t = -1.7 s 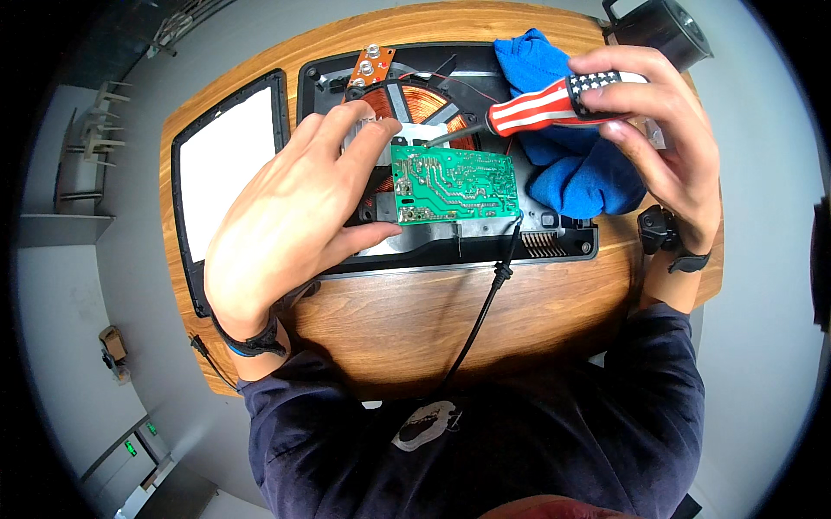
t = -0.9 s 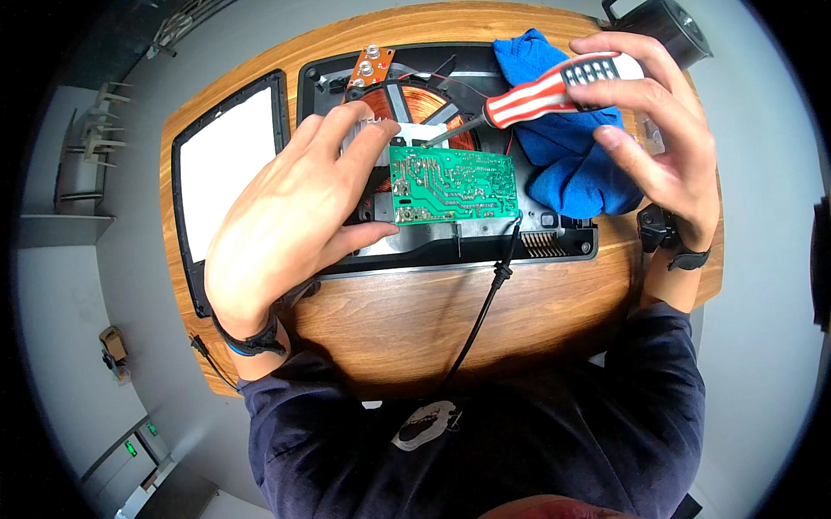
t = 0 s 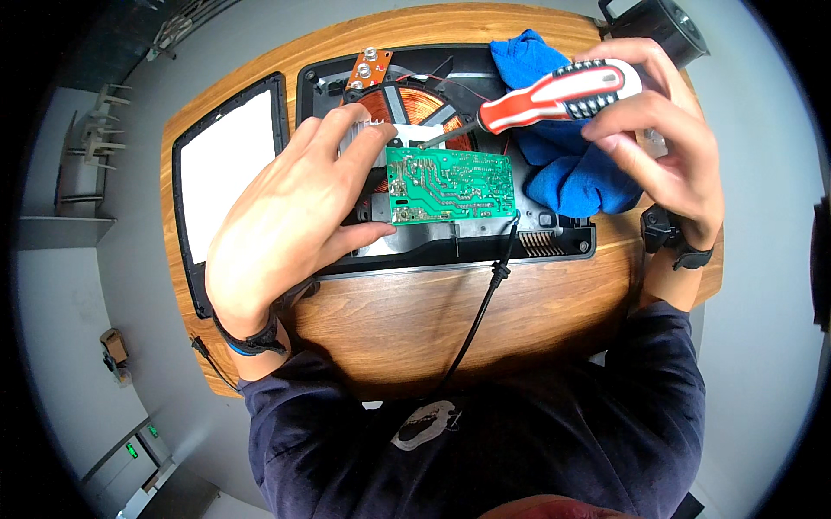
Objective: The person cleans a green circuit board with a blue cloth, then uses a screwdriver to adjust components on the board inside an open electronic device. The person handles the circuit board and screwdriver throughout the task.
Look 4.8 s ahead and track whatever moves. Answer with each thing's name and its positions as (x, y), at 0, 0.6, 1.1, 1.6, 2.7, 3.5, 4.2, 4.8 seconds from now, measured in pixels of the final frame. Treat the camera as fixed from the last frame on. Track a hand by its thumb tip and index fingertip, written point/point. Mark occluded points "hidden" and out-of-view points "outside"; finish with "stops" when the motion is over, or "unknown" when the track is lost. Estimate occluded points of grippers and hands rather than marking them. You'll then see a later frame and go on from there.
stars-and-stripes screwdriver: (532, 104) (538, 107) (538, 108) (537, 113) (532, 107) (535, 110) (539, 113) (555, 93)
right hand: (598, 148)/(592, 122) (601, 118)/(576, 61) (585, 136)/(571, 101) (583, 142)/(568, 78) (591, 130)/(579, 107) (580, 133)/(580, 82) (582, 135)/(579, 118) (577, 119)/(575, 101)

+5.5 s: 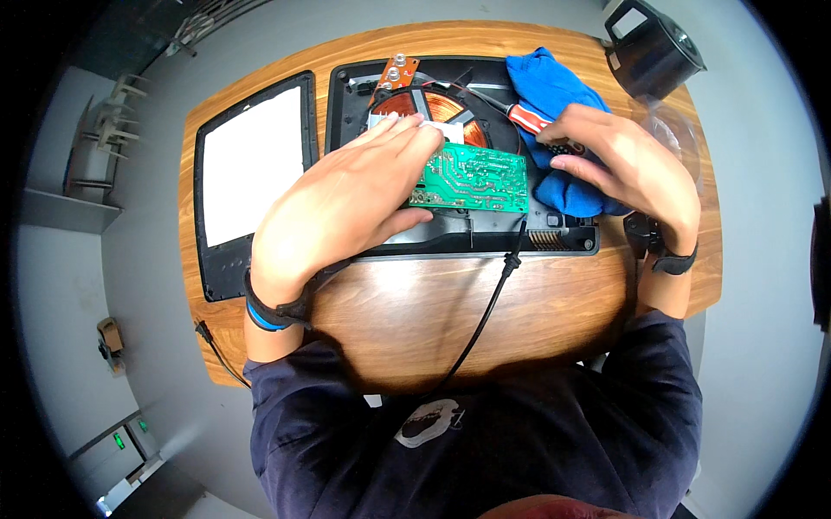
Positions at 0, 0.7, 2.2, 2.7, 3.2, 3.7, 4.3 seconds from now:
stars-and-stripes screwdriver: (527, 121) hidden hidden hidden (525, 122) (540, 80) (514, 95)
left hand: (417, 207)/(439, 138) (407, 198)/(408, 118) stops
right hand: (557, 163)/(552, 139) (464, 140)/(445, 127) (463, 135)/(449, 121) (459, 131)/(448, 117) (546, 143)/(544, 102) (561, 88)/(549, 55) (545, 97)/(519, 75)

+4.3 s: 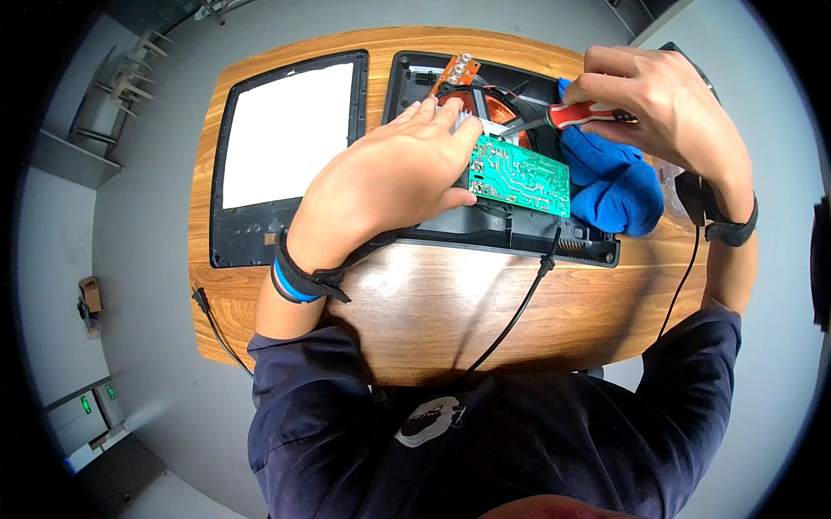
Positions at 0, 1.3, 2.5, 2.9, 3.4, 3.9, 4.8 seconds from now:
stars-and-stripes screwdriver: (574, 114) (576, 116) (562, 94) (570, 96) stops
left hand: (462, 192)/(467, 117) (462, 192)/(468, 115) (463, 192)/(483, 122) (466, 196)/(497, 128) stops
right hand: (598, 121)/(583, 98) (602, 124)/(587, 97) (600, 102)/(573, 53) (598, 94)/(573, 46) (597, 95)/(571, 41) (585, 93)/(570, 45) (597, 96)/(570, 64)

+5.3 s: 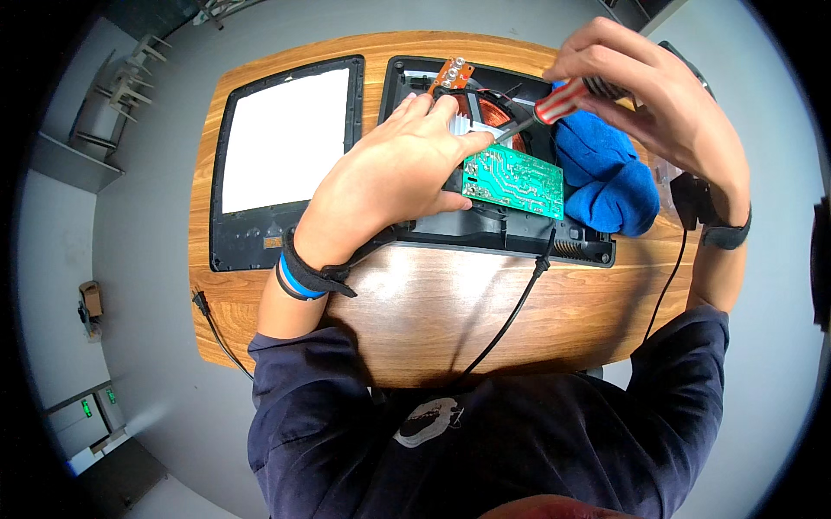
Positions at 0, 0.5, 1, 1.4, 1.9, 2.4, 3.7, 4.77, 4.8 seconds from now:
stars-and-stripes screwdriver: (562, 103) (568, 108) (570, 109) (573, 108) (577, 108) (577, 111) (565, 119) (584, 115) (585, 113)
left hand: (455, 193)/(493, 134) (453, 192)/(492, 133) (451, 193)/(491, 132) (455, 194)/(490, 131) (456, 195)/(488, 130) (479, 175)/(478, 117) (469, 139)/(463, 121) (477, 129)/(476, 114) (477, 129)/(477, 115)
right hand: (593, 101)/(561, 77) (610, 121)/(583, 89) (612, 119)/(586, 92) (614, 121)/(591, 94) (617, 122)/(599, 96) (622, 122)/(603, 94) (615, 137)/(593, 102) (608, 126)/(609, 103) (608, 126)/(610, 103)

